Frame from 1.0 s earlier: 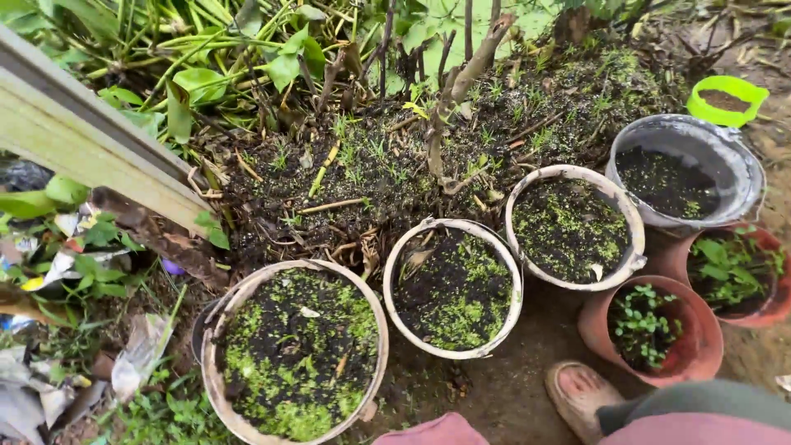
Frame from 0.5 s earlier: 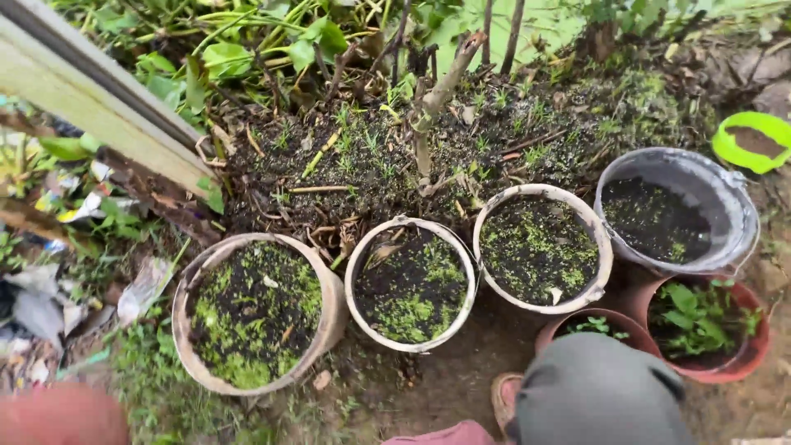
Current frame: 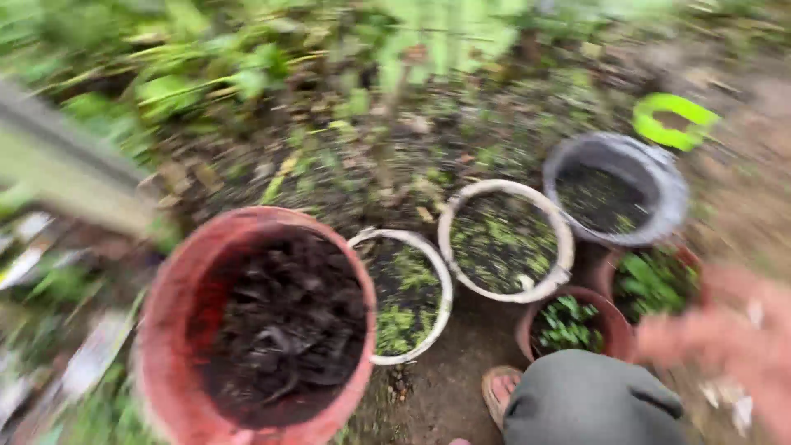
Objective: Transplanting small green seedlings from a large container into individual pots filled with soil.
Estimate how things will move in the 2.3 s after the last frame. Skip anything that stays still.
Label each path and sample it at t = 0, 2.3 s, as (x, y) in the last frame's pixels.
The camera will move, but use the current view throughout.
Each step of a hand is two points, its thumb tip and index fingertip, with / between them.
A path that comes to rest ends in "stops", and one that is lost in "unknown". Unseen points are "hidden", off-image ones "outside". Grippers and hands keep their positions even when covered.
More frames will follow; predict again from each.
terracotta-colored pot of dark soil: (257, 326) (516, 371)
terracotta-colored pot of small seedlings: (573, 326) (707, 414)
left hand: (319, 359)/(243, 303) (432, 408)/(425, 364)
right hand: (608, 390)/(600, 366) outside

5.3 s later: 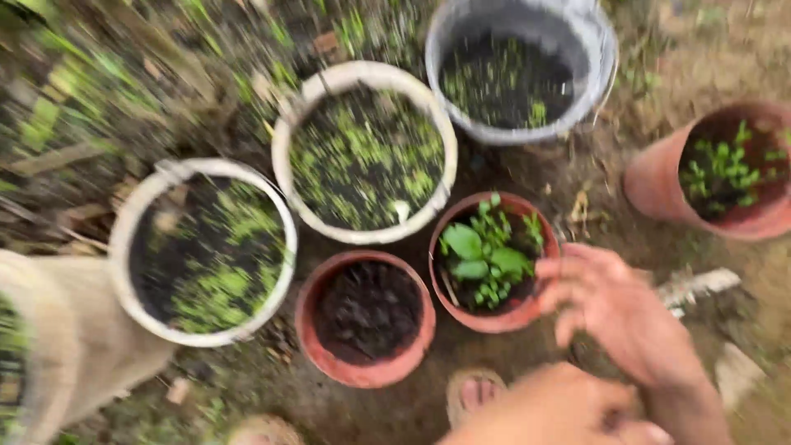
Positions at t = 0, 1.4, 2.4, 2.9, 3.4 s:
left hand: (665, 439)/outside (445, 271)/(474, 233) (488, 300)/(481, 287) (492, 301)/(489, 292) (490, 298)/(488, 291)
right hand: (608, 275)/(561, 251) (516, 277)/(497, 263) (514, 255)/(507, 254) (499, 253)/(503, 250) (500, 256)/(515, 263)

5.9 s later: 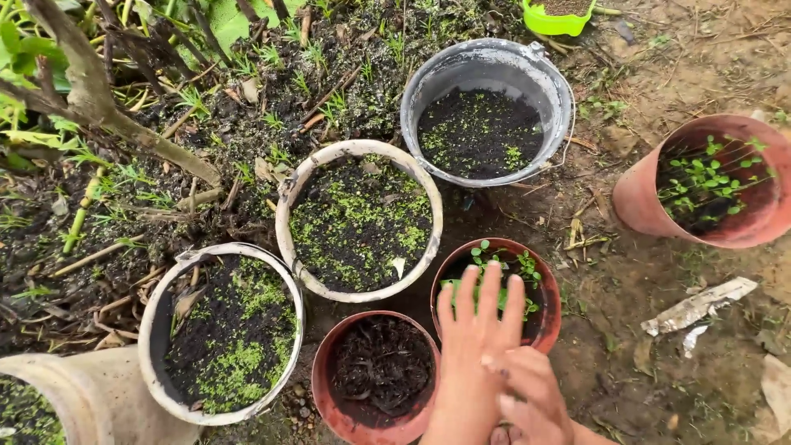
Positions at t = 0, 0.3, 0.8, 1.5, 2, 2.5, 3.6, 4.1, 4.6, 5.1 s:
left hand: (507, 322)/(513, 280) (478, 303)/(430, 273) (470, 319)/(405, 287) (475, 304)/(400, 282) (469, 309)/(460, 266) (477, 324)/(477, 315) (466, 323)/(467, 317) (465, 323)/(465, 318) (473, 328)/(466, 323) (505, 361)/(471, 289)
right hand: (492, 402)/(486, 378) (497, 421)/(486, 387) (483, 428)/(488, 387) outside/(482, 414) (514, 382)/(513, 339) (498, 345)/(494, 321) (509, 314)/(495, 317) (517, 319)/(504, 316) (515, 317)/(504, 319) (519, 302)/(501, 297)

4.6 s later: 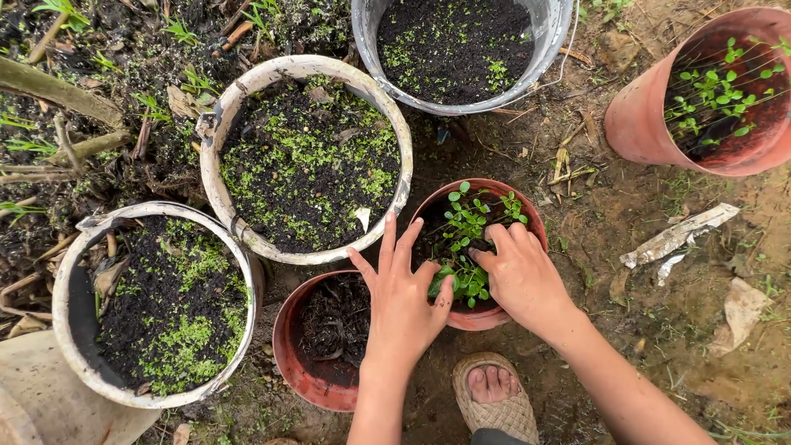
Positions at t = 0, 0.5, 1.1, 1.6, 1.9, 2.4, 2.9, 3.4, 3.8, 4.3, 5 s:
left hand: (447, 280)/(440, 275) (483, 313)/(445, 238) (456, 253)/(446, 241) (449, 245)/(440, 237) (446, 246)/(439, 235) (435, 248)/(440, 233) (426, 254)/(439, 227) (448, 265)/(442, 237) (445, 268)/(440, 270) (450, 286)/(458, 274) (452, 294)/(461, 280)
right hand: (493, 261)/(481, 263) (498, 247)/(478, 242) (503, 273)/(487, 277) (468, 258)/(470, 250) (472, 267)/(469, 253) (481, 270)/(470, 266) (486, 262)/(469, 250) (482, 241)/(469, 246) (483, 264)/(456, 270) (485, 250)/(473, 245) (456, 241)/(470, 245)

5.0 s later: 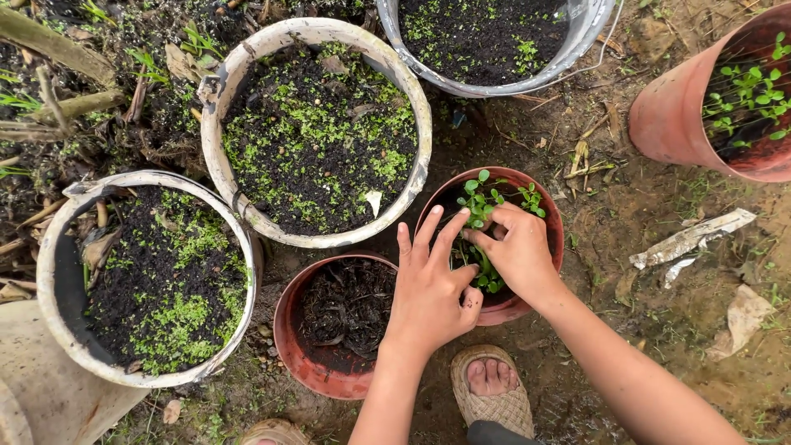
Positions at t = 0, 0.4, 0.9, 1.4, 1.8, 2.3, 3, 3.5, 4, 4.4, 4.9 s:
bunch of thin white-stemmed seedlings: hidden hidden hidden (485, 221) (490, 225) (522, 227) (564, 238) (483, 243) (485, 241) (491, 245) (494, 235)
left hand: (466, 290)/(477, 276) (465, 290)/(476, 276) (461, 282)/(463, 258) (463, 276)/(460, 269) (464, 277)/(461, 268) (465, 274)/(463, 267) (531, 278)/(527, 256) (496, 261)/(476, 245) (494, 258)/(474, 242) (496, 258)/(480, 245) (481, 255)/(475, 241)
right hand: (470, 234)/(485, 240) (470, 234)/(480, 243) (474, 232)/(479, 238) (478, 234)/(495, 250) (482, 233)/(486, 243) (510, 232)/(507, 225) (546, 261)/(542, 244) (529, 282)/(529, 264) (518, 282)/(521, 270) (533, 283)/(540, 273) (584, 296)/(594, 286)

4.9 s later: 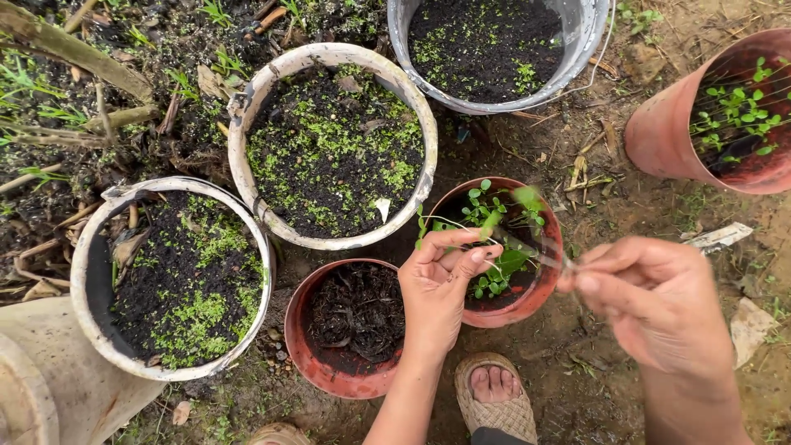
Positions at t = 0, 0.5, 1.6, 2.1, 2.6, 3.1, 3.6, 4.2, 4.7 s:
bunch of thin white-stemmed seedlings: (494, 235) (448, 231) (359, 208) stops
small green seedling with roots: hidden hidden hidden hidden hidden hidden (482, 239) (498, 234) (537, 232)
left hand: (482, 253)/(476, 240) (466, 259)/(465, 249) (355, 231)/(309, 209) (361, 230)/(338, 208) (461, 289)/(473, 259) (451, 297)/(467, 276) (451, 297)/(470, 275) (452, 295)/(469, 276) (455, 285)/(471, 264)
right hand: (576, 289)/(585, 279) (481, 252)/(490, 252) (396, 214)/(393, 217) (507, 227)/(503, 218) (510, 264)/(492, 257) (477, 248)/(492, 240) (479, 248)/(482, 249) (488, 238)/(486, 238) (526, 234)/(524, 232)

